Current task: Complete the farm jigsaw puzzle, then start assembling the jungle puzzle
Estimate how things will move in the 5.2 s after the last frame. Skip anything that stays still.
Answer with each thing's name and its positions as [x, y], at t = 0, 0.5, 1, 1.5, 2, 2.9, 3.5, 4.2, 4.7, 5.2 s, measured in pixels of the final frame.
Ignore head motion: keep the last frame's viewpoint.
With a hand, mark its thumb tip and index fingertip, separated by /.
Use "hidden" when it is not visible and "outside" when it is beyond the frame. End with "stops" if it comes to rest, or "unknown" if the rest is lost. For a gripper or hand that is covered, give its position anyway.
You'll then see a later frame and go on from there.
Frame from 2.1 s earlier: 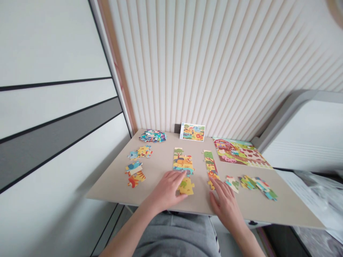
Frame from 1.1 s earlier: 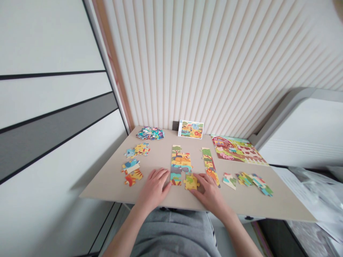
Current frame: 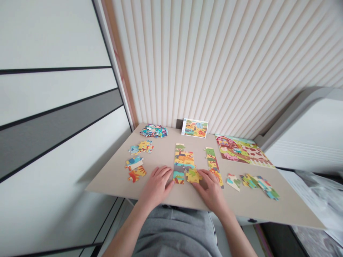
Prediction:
yellow-green puzzle piece: [193, 176] [198, 173] [198, 174] [196, 174] [194, 176] [202, 182] [202, 182] [199, 179] stops
right hand: [197, 182]/[197, 171] [200, 179]/[202, 170] [200, 179]/[202, 171] [199, 180]/[201, 171] [198, 182]/[199, 172] [205, 189]/[206, 178] [209, 191]/[205, 186] [205, 195]/[199, 188] [210, 196]/[207, 197] [210, 196]/[207, 197]

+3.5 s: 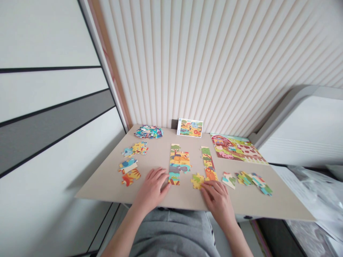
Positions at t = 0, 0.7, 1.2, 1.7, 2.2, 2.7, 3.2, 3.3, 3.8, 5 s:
blue, cream and red puzzle piece: [258, 180] [258, 180] [258, 180] [258, 180] [258, 180] [258, 180] [259, 180] [257, 180] [259, 180] [213, 182]
right hand: [204, 190]/[201, 185] [201, 195]/[195, 188] [206, 196]/[203, 197] [206, 195]/[203, 197] [226, 192]/[222, 190] [245, 184]/[249, 176] [253, 187]/[252, 183] [256, 184]/[257, 178] [252, 180]/[260, 174] [215, 187]/[215, 177]

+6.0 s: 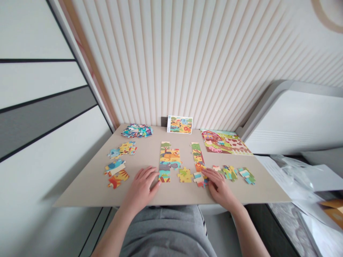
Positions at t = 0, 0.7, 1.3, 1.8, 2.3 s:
blue, cream and red puzzle piece: [200, 178] [198, 177] [198, 177] [200, 184] [225, 189]
right hand: [211, 182]/[202, 173] [205, 184]/[202, 174] [205, 184]/[202, 173] [208, 193]/[205, 180] [232, 198]/[230, 184]

